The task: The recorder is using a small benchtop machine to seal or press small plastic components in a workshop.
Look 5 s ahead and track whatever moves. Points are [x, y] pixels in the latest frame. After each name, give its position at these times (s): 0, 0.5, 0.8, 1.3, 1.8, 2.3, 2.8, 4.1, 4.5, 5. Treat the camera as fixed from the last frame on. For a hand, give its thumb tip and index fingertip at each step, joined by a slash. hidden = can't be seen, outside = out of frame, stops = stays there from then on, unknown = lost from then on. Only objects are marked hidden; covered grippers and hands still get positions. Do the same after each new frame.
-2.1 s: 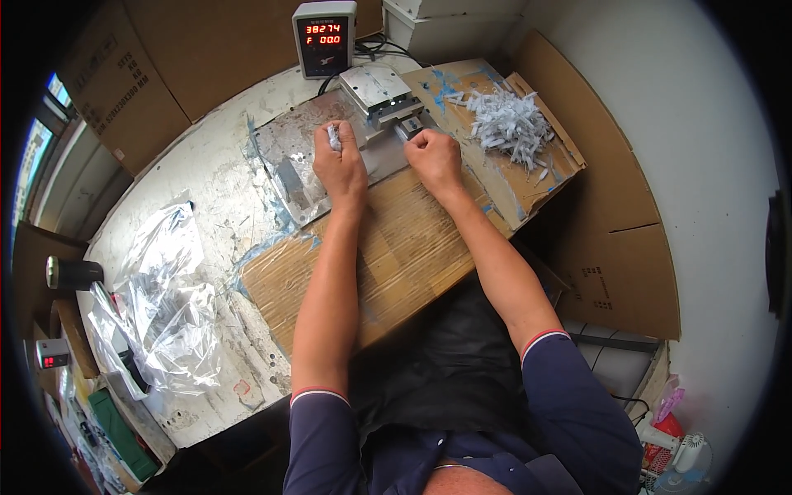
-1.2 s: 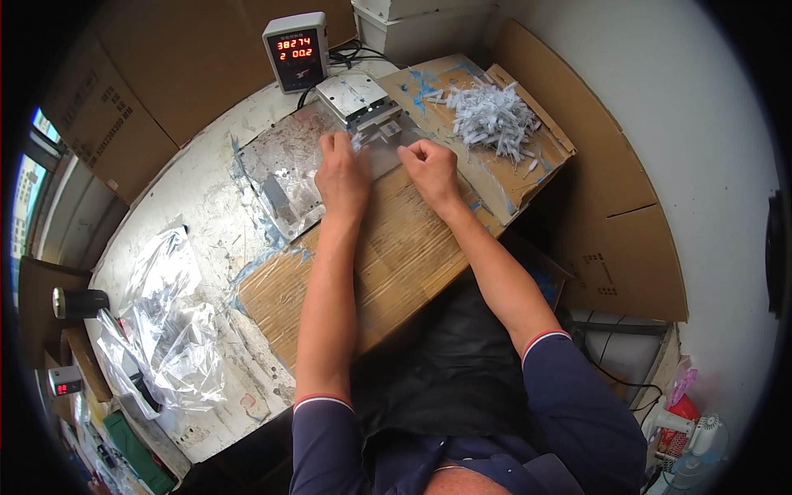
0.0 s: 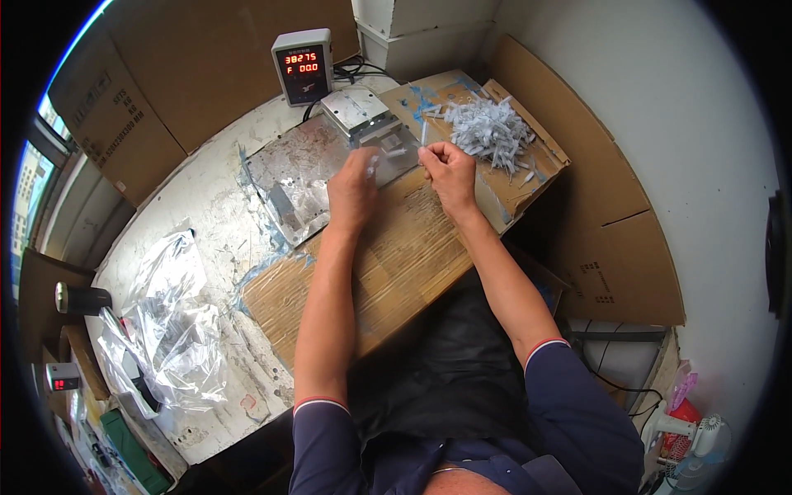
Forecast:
bunch of small translucent plastic pieces: [372, 165] [376, 167] [322, 159] [327, 157] [359, 153] [363, 154] [354, 158] [307, 161] [314, 158] [358, 158]
small translucent plastic piece: [424, 132] [405, 139] [384, 154] [383, 150] [374, 145] [374, 145] [378, 143] hidden hidden hidden
small translucent plastic piece: hidden hidden hidden hidden hidden hidden hidden [385, 161] [382, 150] [374, 145]
left hand: [373, 164]/[376, 153] [376, 166]/[376, 152] [337, 151]/[328, 131] [337, 147]/[331, 141] [368, 160]/[353, 149] [362, 160]/[355, 154] [366, 152]/[357, 149] [319, 150]/[317, 142] [324, 147]/[322, 146] [372, 159]/[352, 149]
right hand: [420, 152]/[421, 158] [404, 154]/[405, 162] [392, 166]/[397, 170] [389, 160]/[394, 165] [389, 159]/[396, 165] [473, 155]/[476, 154] [492, 139]/[493, 132] [396, 169]/[401, 171] [386, 157]/[391, 162] [385, 154]/[393, 161]

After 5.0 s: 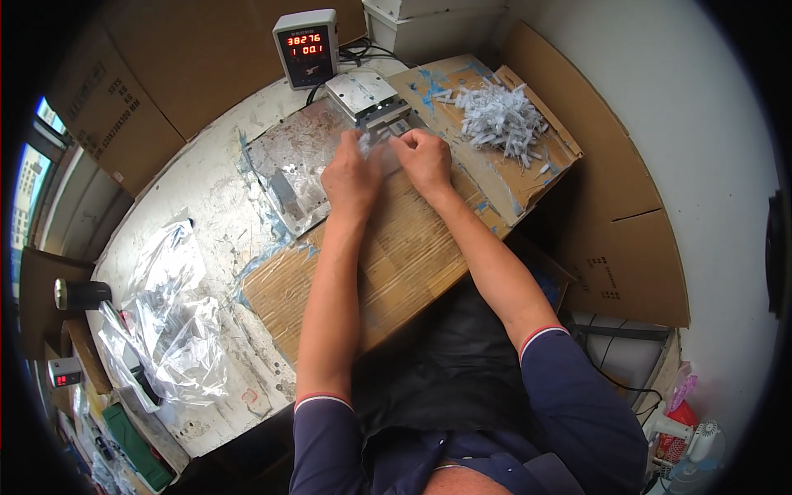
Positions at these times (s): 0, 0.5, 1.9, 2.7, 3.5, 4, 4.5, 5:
bunch of small translucent plastic pieces: [364, 144] [365, 140] [380, 149] [373, 146] [361, 145] [359, 142] [347, 141] [339, 144]
small translucent plastic piece: hidden hidden hidden hidden [406, 177] [409, 179] [392, 147] [388, 136]
left hand: [378, 145]/[357, 135] [366, 145]/[356, 139] [380, 150]/[380, 132] [380, 144]/[375, 132] [369, 140]/[362, 128] [367, 137]/[357, 126] [355, 133]/[343, 127] [344, 132]/[331, 126]
right hand: [392, 139]/[400, 147] [393, 144]/[400, 150] [429, 141]/[429, 142] [511, 120]/[514, 121] [432, 172]/[428, 161] [427, 177]/[428, 173] [404, 155]/[408, 151] [397, 143]/[402, 142]

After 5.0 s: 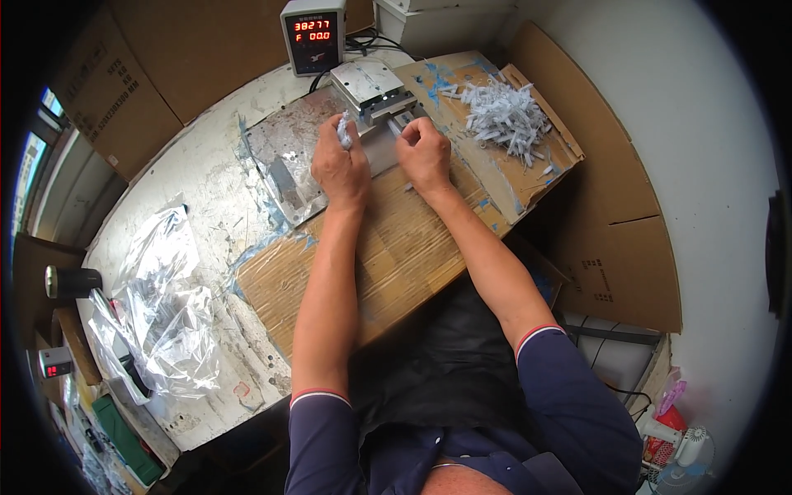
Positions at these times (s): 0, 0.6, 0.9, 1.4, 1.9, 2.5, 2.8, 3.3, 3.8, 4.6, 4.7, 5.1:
bunch of small translucent plastic pieces: [344, 132] [359, 130] [364, 129] [368, 133] [391, 144] [325, 136] [332, 134] [370, 132] [369, 129] [370, 139] [372, 139] [324, 140]
small translucent plastic piece: [408, 187] [408, 187] [408, 187] [414, 173] [415, 117] [396, 130] [396, 128] [389, 124] [389, 124] [389, 127] [390, 127] [370, 137]
left hand: [350, 121]/[337, 114] [372, 130]/[355, 125] [374, 138]/[358, 128] [368, 137]/[361, 131] [402, 140]/[392, 134] [337, 123]/[339, 128] [344, 122]/[341, 125] [381, 135]/[360, 126] [361, 137]/[361, 128] [374, 137]/[368, 130] [376, 138]/[370, 131] [349, 128]/[348, 135]
right hand: [402, 135]/[407, 134] [401, 137]/[413, 139] [429, 161]/[434, 157] [427, 177]/[430, 172] [419, 131]/[418, 135] [405, 140]/[407, 144] [402, 138]/[404, 143] [400, 132]/[405, 139] [397, 134]/[403, 139] [423, 117]/[416, 119] [421, 117]/[413, 120] [375, 137]/[375, 141]

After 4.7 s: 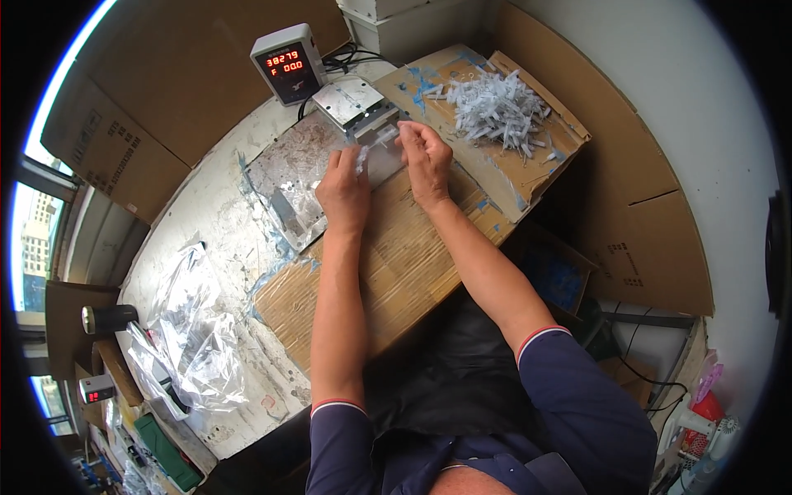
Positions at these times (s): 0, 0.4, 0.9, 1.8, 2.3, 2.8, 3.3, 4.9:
bunch of small translucent plastic pieces: [363, 157] [317, 166] [311, 165] [325, 155] [316, 158] [311, 163] [313, 160] hidden
small translucent plastic piece: [375, 144] [358, 156] hidden hidden hidden hidden hidden hidden
small translucent plastic piece: hidden hidden hidden [437, 161] [437, 160] [419, 164] [386, 141] hidden
left hand: [367, 155]/[359, 150] [337, 150]/[339, 157] [324, 148]/[331, 155] [339, 145]/[341, 156] [326, 145]/[330, 154] [319, 149]/[324, 156] [322, 147]/[327, 153] [369, 145]/[365, 140]
right hand: [407, 126]/[401, 130] [364, 154]/[366, 158] [431, 146]/[432, 145] [442, 162]/[443, 155] [446, 161]/[451, 156] [434, 169]/[437, 167] [394, 150]/[399, 149] [510, 146]/[509, 135]

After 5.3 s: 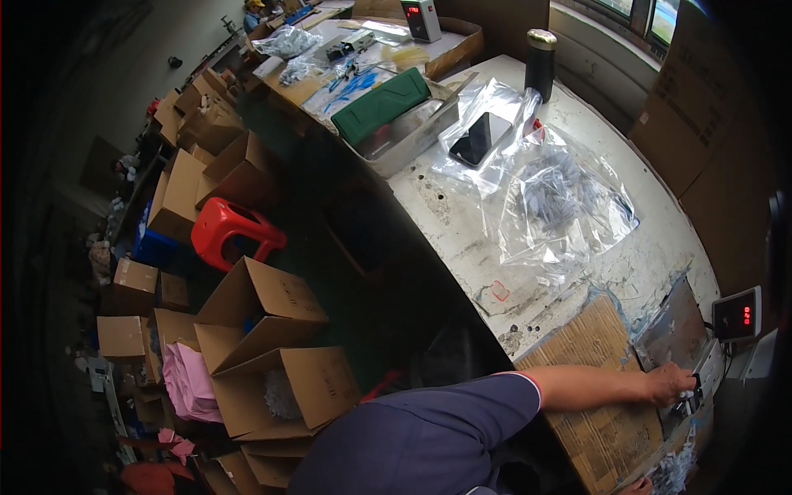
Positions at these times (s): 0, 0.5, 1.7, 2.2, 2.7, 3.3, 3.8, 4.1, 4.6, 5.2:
bunch of small translucent plastic pieces: [687, 395] [678, 411] [680, 356] [669, 380] [670, 390] [675, 381] [681, 356] [681, 357] [679, 372] [678, 380]
small translucent plastic piece: hidden hidden hidden [680, 416] [682, 428] [678, 415] [682, 405] [684, 403] [690, 399] [690, 399]
left hand: [676, 397]/[686, 389] [668, 426]/[674, 414] [684, 375]/[679, 372] [666, 396]/[664, 393] [664, 409]/[667, 404] [674, 397]/[676, 389] [688, 364]/[693, 357] [688, 366]/[691, 360] [681, 380]/[686, 368] [672, 376]/[681, 374]
right hand: [649, 470]/[648, 474] [671, 426]/[673, 419] [652, 401]/[652, 403] [669, 411]/[668, 409] [672, 416]/[668, 414] [663, 411]/[664, 410] [671, 403]/[670, 411] [672, 401]/[671, 411] [674, 402]/[671, 413] [652, 452]/[652, 459]

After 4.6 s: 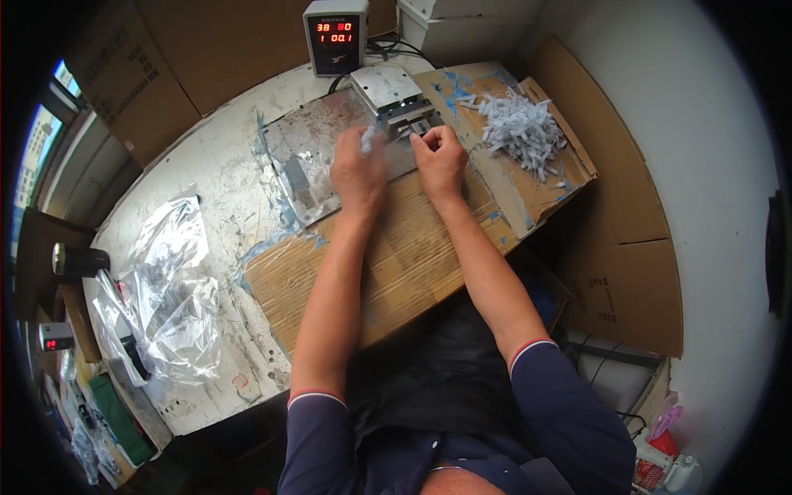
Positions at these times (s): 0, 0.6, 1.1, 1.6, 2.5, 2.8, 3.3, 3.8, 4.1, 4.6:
bunch of small translucent plastic pieces: [370, 139] [385, 136] [382, 136] [372, 133] [375, 132] [375, 132] [392, 134] [393, 139] [389, 141] [355, 135]
small translucent plastic piece: hidden [470, 156] [464, 158] [458, 170] [432, 171] [419, 144] [411, 142] stops
left hand: [381, 135]/[368, 128] [377, 145]/[378, 132] [385, 143]/[376, 130] [381, 136]/[368, 128] [380, 134]/[368, 129] [381, 133]/[369, 128] [392, 142]/[386, 127] [395, 142]/[390, 130] [395, 139]/[389, 128] [373, 133]/[368, 111]
right hand: [416, 137]/[429, 141] [477, 163]/[488, 161] [470, 167]/[478, 170] [473, 165]/[467, 158] [445, 180]/[449, 176] [431, 156]/[437, 155] [420, 149]/[428, 150] [411, 153]/[424, 154] [407, 157]/[421, 159] [410, 154]/[420, 148]

